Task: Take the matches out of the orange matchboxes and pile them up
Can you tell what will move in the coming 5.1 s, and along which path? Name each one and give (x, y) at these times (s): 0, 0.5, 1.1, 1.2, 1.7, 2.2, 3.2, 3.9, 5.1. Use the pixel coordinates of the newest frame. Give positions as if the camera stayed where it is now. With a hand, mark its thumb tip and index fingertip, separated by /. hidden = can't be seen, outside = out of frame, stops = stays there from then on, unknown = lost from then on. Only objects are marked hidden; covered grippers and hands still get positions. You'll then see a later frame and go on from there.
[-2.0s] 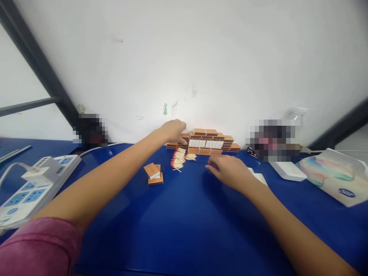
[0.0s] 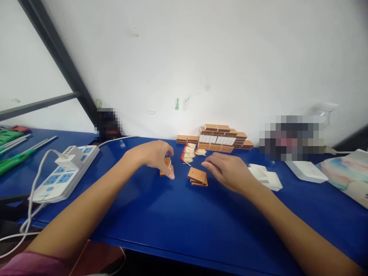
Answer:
stack of orange matchboxes: (166, 166) (166, 169) (167, 172) (166, 172) (171, 170) (169, 171) (152, 166) stops
orange matchbox sleeve: (197, 175) (197, 175) (197, 175) (197, 175) (197, 175) (197, 175) (191, 188) (200, 169) (191, 168)
orange matchbox sleeve: (198, 180) (198, 180) (198, 180) (198, 180) (198, 180) (196, 180) (194, 194) (195, 198) (195, 198)
orange matchbox sleeve: (199, 184) (199, 184) (199, 184) (199, 184) (199, 184) (195, 184) (194, 196) (196, 207) (196, 207)
left hand: (172, 178)/(172, 157) (167, 171)/(169, 163) (162, 183)/(176, 171) (164, 182)/(175, 169) (177, 181)/(176, 163) (168, 178)/(175, 166) (198, 207)/(204, 173) (192, 201)/(198, 158) (192, 176)/(191, 164)
right hand: (203, 164)/(207, 166) (202, 164)/(208, 169) (205, 163)/(209, 168) (206, 163)/(209, 167) (206, 162)/(211, 167) (195, 183)/(198, 176) (199, 199)/(192, 183) (203, 173)/(203, 170) (198, 171)/(198, 159)

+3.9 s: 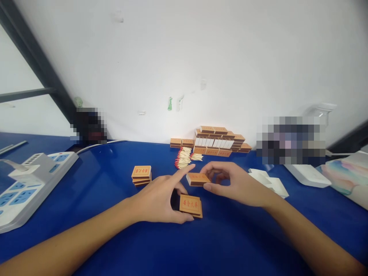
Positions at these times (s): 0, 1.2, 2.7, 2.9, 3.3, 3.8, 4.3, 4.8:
orange matchbox sleeve: (198, 179) (187, 178) (235, 144) (258, 141) (249, 145) stops
white matchbox tray: hidden hidden (187, 177) (188, 179) (190, 183) stops
left hand: (190, 221)/(195, 166) (188, 187)/(188, 173) (186, 186)/(185, 171) (186, 188)/(185, 173) (188, 191)/(188, 177) stops
right hand: (203, 185)/(202, 180) (196, 182)/(195, 167) (244, 144)/(245, 150) (265, 141)/(264, 146) (253, 146)/(253, 148) (249, 148)/(255, 158) (249, 147)/(250, 150) (244, 146)/(245, 153)

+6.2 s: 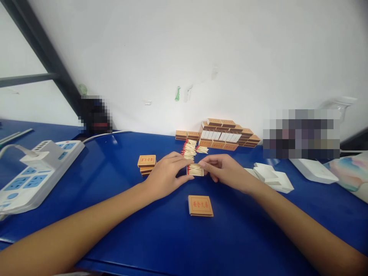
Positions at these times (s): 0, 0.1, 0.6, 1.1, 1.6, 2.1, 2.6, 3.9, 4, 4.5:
orange matchbox sleeve: (200, 204) (200, 204) (200, 204) (200, 204) (200, 204) (200, 204) (200, 204) (189, 163) (189, 162) (199, 167)
white matchbox tray: (196, 170) (198, 168) (207, 150) (204, 148) (205, 148) (211, 142) (251, 142) (252, 162) stops
left hand: (194, 177)/(196, 163) (197, 175)/(198, 158) (203, 154)/(210, 133) (201, 155)/(207, 133) (203, 157)/(209, 134) (201, 155)/(210, 133) (200, 159)/(211, 138) (192, 171)/(185, 162) (190, 168)/(184, 160) (197, 178)/(191, 163)
right hand: (198, 164)/(199, 171) (201, 160)/(203, 168) (206, 147)/(209, 152) (209, 149)/(208, 151) (210, 149)/(207, 149) (216, 145)/(213, 144) (257, 140)/(259, 143) (222, 145)/(210, 152) (213, 150)/(203, 158) (201, 162)/(207, 172)

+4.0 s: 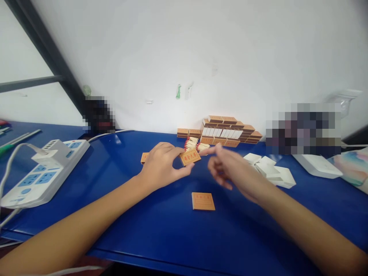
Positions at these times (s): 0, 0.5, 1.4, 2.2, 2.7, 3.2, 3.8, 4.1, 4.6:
orange matchbox sleeve: (190, 157) (200, 161) (259, 131) stops
white matchbox tray: hidden (189, 165) (195, 164) (211, 149) (207, 148) (205, 146) (204, 147) (206, 143) (238, 129)
left hand: (191, 163)/(185, 155) (198, 172)/(192, 158) (195, 171)/(192, 160) (209, 156)/(209, 145) (206, 158)/(213, 137) (203, 157)/(211, 137) stops
right hand: (214, 144)/(204, 152) (202, 156)/(208, 166) (263, 132)/(263, 134) (218, 142)/(217, 147) (208, 145)/(209, 150) (209, 148)/(209, 150) (209, 148)/(209, 147) (212, 145)/(211, 143) (244, 132)/(245, 131)

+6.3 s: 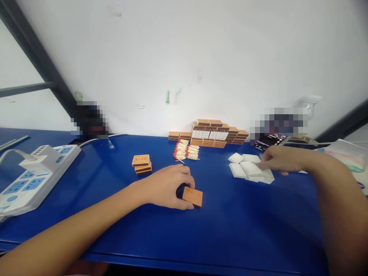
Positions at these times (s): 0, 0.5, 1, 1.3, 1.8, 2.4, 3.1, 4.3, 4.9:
orange matchbox sleeve: (193, 196) (193, 196) (193, 197) (193, 197) (193, 197) (193, 197) (193, 197) (184, 157) (184, 160)
white matchbox tray: (265, 173) (265, 172) (259, 157) (211, 161) (199, 149) (193, 145) (275, 161) (266, 174) (266, 174)
left hand: (193, 211)/(194, 192) (194, 211)/(194, 191) (212, 192)/(205, 171) (217, 158)/(210, 165) (198, 152)/(194, 138) (191, 157)/(194, 137) (188, 211)/(191, 181) (186, 165)/(179, 155) (186, 167)/(178, 157)
right hand: (257, 167)/(269, 170) (262, 163)/(283, 163) (258, 153)/(267, 156) (214, 155)/(220, 160) (200, 146)/(203, 150) (196, 147)/(193, 144) (277, 146)/(276, 149) (205, 146)/(204, 153) (205, 149)/(198, 154)

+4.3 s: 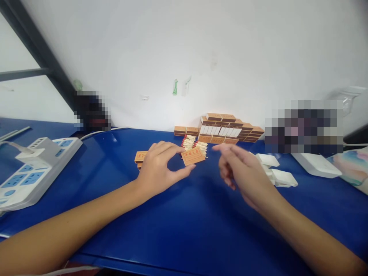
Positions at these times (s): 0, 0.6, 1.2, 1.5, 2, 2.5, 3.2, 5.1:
stack of orange matchboxes: (140, 159) (140, 159) (140, 159) (140, 159) (140, 159) (140, 159) (140, 159) (143, 167)
orange matchbox sleeve: (193, 156) (193, 159) (208, 154) (268, 118) (257, 126) (262, 127) stops
white matchbox tray: hidden (181, 164) (189, 159) (192, 168) (194, 174) (203, 160) (201, 150) (250, 172)
left hand: (194, 165)/(187, 153) (193, 167)/(185, 155) (192, 167)/(187, 154) (195, 175)/(191, 162) (197, 182)/(195, 168) (204, 169)/(206, 156) (202, 163)/(209, 138) (154, 171)/(157, 151)
right hand: (219, 145)/(215, 152) (218, 148)/(208, 153) (213, 151)/(219, 160) (271, 120)/(274, 124) (262, 127)/(263, 135) (203, 151)/(212, 162) (202, 153)/(205, 158) unknown

